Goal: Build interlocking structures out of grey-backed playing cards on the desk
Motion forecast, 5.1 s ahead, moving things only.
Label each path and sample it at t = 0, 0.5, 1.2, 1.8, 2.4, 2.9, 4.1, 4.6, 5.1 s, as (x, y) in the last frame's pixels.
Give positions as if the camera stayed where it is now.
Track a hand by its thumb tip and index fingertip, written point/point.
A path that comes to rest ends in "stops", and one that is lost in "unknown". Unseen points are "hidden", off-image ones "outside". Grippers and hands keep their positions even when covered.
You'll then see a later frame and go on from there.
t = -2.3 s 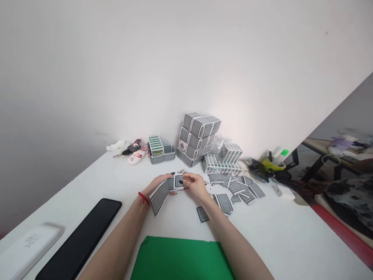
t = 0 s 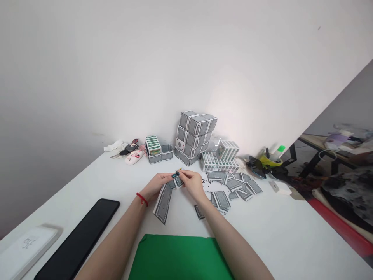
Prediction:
interlocked grey card strip: (167, 194) (167, 195) (166, 194) (165, 189) (168, 185) (167, 184) (167, 181) stops
folded grey-backed card: (216, 176) (216, 176) (216, 176) (216, 176) (216, 176) (216, 176) (210, 175) (197, 165) (192, 168)
left hand: (176, 177)/(181, 177) (177, 179)/(181, 179) (176, 179)/(179, 177) (175, 172)/(176, 177) (173, 174)/(180, 172) (172, 171)/(180, 174) (171, 168)/(176, 171) (167, 166)/(172, 167) (168, 165)/(171, 167)
right hand: (178, 173)/(176, 172) (177, 176)/(180, 187) (179, 181)/(179, 185) (182, 179)/(177, 172) (189, 172)/(188, 176) (187, 174)/(188, 181) (208, 179)/(214, 174) (205, 164)/(201, 164) (193, 172)/(188, 171)

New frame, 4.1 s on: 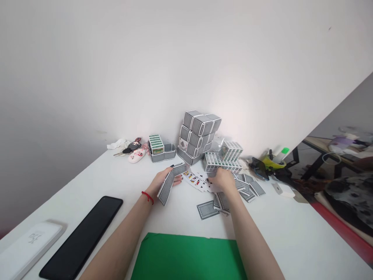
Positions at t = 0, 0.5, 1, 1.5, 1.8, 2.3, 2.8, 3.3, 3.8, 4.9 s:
folded grey-backed card: (213, 175) (202, 164) (196, 168) (195, 169) (195, 169) (195, 168) (195, 169) (196, 169) (195, 169) (191, 167)
left hand: (174, 167)/(179, 171) (171, 165)/(175, 166) (171, 165)/(174, 166) (172, 165)/(175, 167) (172, 165)/(175, 167) (170, 164)/(174, 165) (169, 165)/(173, 165) (171, 165)/(175, 164) (173, 166)/(176, 165) (175, 168)/(178, 164)
right hand: (211, 180)/(216, 175) (209, 164)/(205, 164) (196, 172)/(192, 170) (195, 172)/(189, 168) (195, 172)/(189, 170) (195, 172)/(190, 169) (195, 172)/(192, 166) (196, 172)/(193, 166) (195, 171)/(193, 166) (194, 166)/(190, 165)

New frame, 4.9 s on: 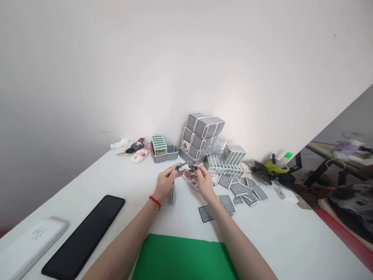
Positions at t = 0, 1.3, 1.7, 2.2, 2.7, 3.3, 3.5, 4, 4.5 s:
interlocked grey card strip: (173, 184) (174, 184) (176, 187) (176, 187) (173, 183) (172, 181) (173, 182) (177, 174) (183, 169)
folded grey-backed card: (194, 169) (190, 171) (191, 175) (192, 178) (192, 180) (191, 180) (192, 180) (191, 179) hidden
left hand: (177, 169)/(181, 166) (181, 170)/(183, 170) (185, 172)/(186, 173) (184, 172)/(185, 174) (178, 167)/(182, 174) (176, 169)/(183, 170) (179, 178)/(184, 171) (178, 174)/(182, 168) (185, 175)/(185, 160)
right hand: (196, 168)/(192, 167) (193, 170)/(188, 166) (195, 168)/(190, 170) (193, 170)/(189, 170) (188, 170)/(185, 177) (190, 170)/(188, 174) (191, 169)/(189, 174) (192, 174)/(189, 166) (197, 177)/(194, 161)

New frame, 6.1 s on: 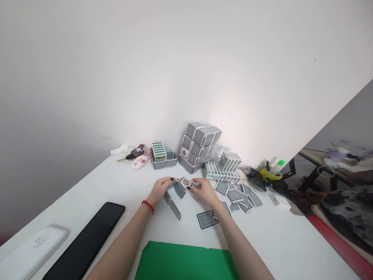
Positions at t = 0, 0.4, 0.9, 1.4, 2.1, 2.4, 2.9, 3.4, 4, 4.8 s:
playing card with face showing: (193, 185) (188, 185) (193, 189) (194, 195) (186, 195) (185, 195) (183, 193) (183, 195) hidden hidden
right hand: (191, 188)/(192, 181) (187, 189)/(189, 180) (199, 187)/(199, 188) (198, 198)/(194, 197) (195, 200)/(190, 202) (193, 200)/(188, 199) (189, 199)/(186, 200) (185, 200)/(181, 198) (190, 191)/(192, 188) (186, 192)/(183, 183)

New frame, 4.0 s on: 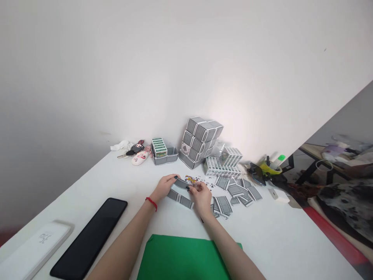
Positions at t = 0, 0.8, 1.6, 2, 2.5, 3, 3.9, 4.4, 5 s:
folded grey-backed court card: (224, 205) (224, 205) (224, 205) (222, 202) (205, 189) (197, 185) (197, 187) (193, 188) (189, 189)
left hand: (177, 179)/(180, 181) (177, 180)/(181, 182) (178, 180)/(180, 181) (179, 179)/(184, 181) (178, 183)/(181, 183) (177, 182)/(181, 180) (177, 182)/(181, 180) (180, 188)/(183, 180) (179, 184)/(181, 180)
right hand: (191, 186)/(193, 183) (186, 188)/(184, 179) (183, 191)/(182, 193) (217, 201)/(225, 190) (206, 178)/(206, 185) (200, 182)/(200, 181) (201, 184)/(201, 179) (200, 183)/(196, 179) (197, 184)/(194, 179)

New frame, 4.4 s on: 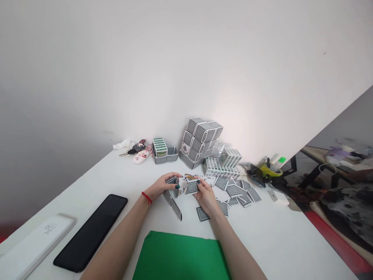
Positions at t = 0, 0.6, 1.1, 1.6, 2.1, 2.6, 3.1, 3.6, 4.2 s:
interlocked grey card strip: (171, 198) (172, 197) (172, 197) (175, 197) (177, 198) (178, 199) (177, 198) (169, 196) (167, 192)
left hand: (179, 186)/(182, 179) (178, 183)/(180, 179) (177, 182)/(180, 178) (178, 180)/(178, 178) (182, 182)/(181, 182) (184, 190)/(183, 184) (183, 187)/(185, 179) (176, 178)/(182, 180) (175, 177)/(182, 182)
right hand: (198, 182)/(195, 179) (195, 183)/(193, 179) (196, 184)/(193, 179) (194, 184)/(192, 179) (190, 187)/(189, 181) (188, 188)/(187, 183) (183, 196)/(189, 176) (183, 197)/(192, 177) (185, 193)/(191, 179)

